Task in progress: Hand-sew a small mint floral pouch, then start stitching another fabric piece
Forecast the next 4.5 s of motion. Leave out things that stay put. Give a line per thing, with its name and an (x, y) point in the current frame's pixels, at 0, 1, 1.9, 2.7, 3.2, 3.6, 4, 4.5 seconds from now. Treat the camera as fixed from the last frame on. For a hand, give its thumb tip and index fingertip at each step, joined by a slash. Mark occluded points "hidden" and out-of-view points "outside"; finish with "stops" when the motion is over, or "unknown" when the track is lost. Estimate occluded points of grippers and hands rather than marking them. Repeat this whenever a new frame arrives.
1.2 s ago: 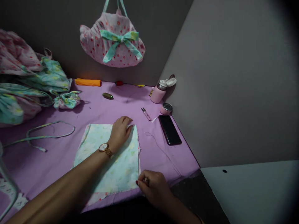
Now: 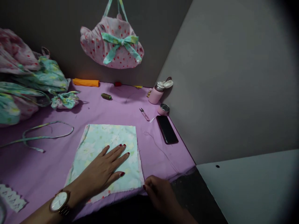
mint floral fabric piece: (110, 159) (112, 153) (109, 146) (109, 140) (109, 141) (109, 143) (107, 135) hidden
left hand: (123, 174)/(130, 154) (113, 145)/(112, 133) unknown
right hand: (146, 184)/(144, 189) (121, 144)/(120, 130) (134, 128)/(130, 126) (132, 124)/(132, 128) (131, 124)/(131, 128) (130, 122)/(131, 125) (141, 108)/(142, 111) (175, 103)/(174, 105)

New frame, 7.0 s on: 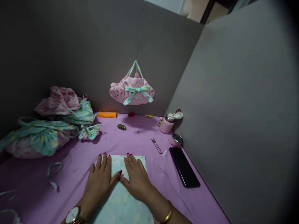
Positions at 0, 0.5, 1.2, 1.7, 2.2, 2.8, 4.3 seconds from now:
mint floral fabric piece: (122, 192) (124, 190) (122, 193) (121, 199) (117, 202) (118, 202) (122, 194)
needle with thread: (172, 184) (172, 184) (172, 184) (172, 184) (172, 184) (172, 184) (165, 174)
left hand: (118, 170)/(110, 157) (113, 169)/(107, 156) (116, 189)/(116, 171) (103, 209)/(99, 185) (113, 172)/(113, 159) (120, 176)/(119, 161) (150, 178)/(151, 162)
right hand: (120, 177)/(125, 158) (128, 174)/(136, 154) (131, 199)/(135, 173) (143, 223)/(148, 190) (118, 189)/(125, 167) (119, 198)/(124, 172) (164, 155)/(167, 154)

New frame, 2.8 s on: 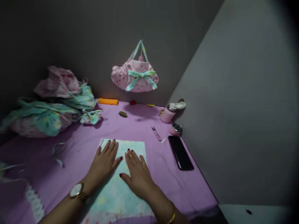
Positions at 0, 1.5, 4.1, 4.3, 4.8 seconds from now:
needle with thread: (171, 168) (166, 154) (141, 150) stops
left hand: (122, 157)/(120, 144) (151, 158)/(153, 145) unknown
right hand: (121, 174)/(125, 154) (166, 139)/(168, 139) (144, 143)/(146, 151) (144, 143)/(145, 152) (143, 141)/(144, 150)

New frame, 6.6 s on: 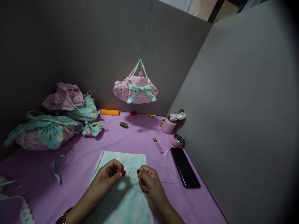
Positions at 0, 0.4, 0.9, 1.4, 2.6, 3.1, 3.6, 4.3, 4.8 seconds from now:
mint floral fabric piece: (122, 188) (122, 188) (122, 188) (122, 188) (122, 188) (122, 188) (123, 194) (123, 183) (122, 180)
needle with thread: (135, 172) (133, 174) (207, 160) (176, 166) hidden hidden (197, 155) hidden hidden
left hand: (126, 170)/(121, 173) (124, 168)/(125, 172) (78, 154)/(77, 152) (108, 160)/(112, 142) (116, 157)/(116, 152) (140, 178)/(139, 177) (137, 180)/(139, 164) (112, 153)/(113, 148) (110, 151)/(104, 154)
right hand: (138, 173)/(143, 178) (137, 173)/(140, 181) (215, 150)/(219, 154) (188, 152)/(186, 151) unknown

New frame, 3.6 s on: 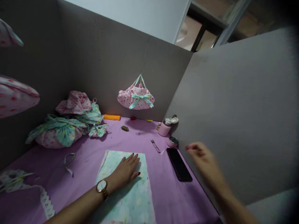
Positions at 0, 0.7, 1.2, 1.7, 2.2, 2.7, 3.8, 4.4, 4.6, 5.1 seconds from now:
mint floral fabric piece: (126, 188) (124, 180) (123, 177) (123, 176) (123, 174) (123, 175) (122, 176) (122, 176) (124, 174) (127, 174)
left hand: (139, 172)/(140, 160) (116, 151)/(116, 148) (114, 150)/(109, 153) (117, 149)/(112, 153) (116, 146)/(115, 146) (113, 148)/(108, 153) unknown
right hand: (175, 151)/(173, 150) (143, 155)/(143, 154) (143, 155)/(144, 156) (144, 154)/(145, 156) (144, 154)/(146, 156) (144, 154)/(146, 156) (149, 150)/(148, 152) (143, 153)/(145, 155) (149, 149)/(150, 155) (155, 152)/(155, 156)

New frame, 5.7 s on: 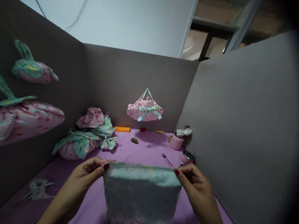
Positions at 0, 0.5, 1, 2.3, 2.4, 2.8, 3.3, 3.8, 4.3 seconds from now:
mint floral fabric piece: (141, 193) (138, 192) (142, 190) (133, 199) (133, 196) (133, 192) (134, 191) (134, 189) (136, 184)
left hand: (110, 163)/(108, 167) (102, 164)/(100, 165) (112, 155)/(110, 154) (121, 162)/(119, 162) (122, 160)/(120, 160) (121, 159)/(120, 157) (122, 161)/(121, 160) (122, 161)/(121, 162) (122, 160)/(121, 159)
right hand: (176, 170)/(177, 176) (183, 174)/(186, 170) (182, 162)/(183, 159) (155, 166)/(156, 164) (155, 166)/(157, 163) stops

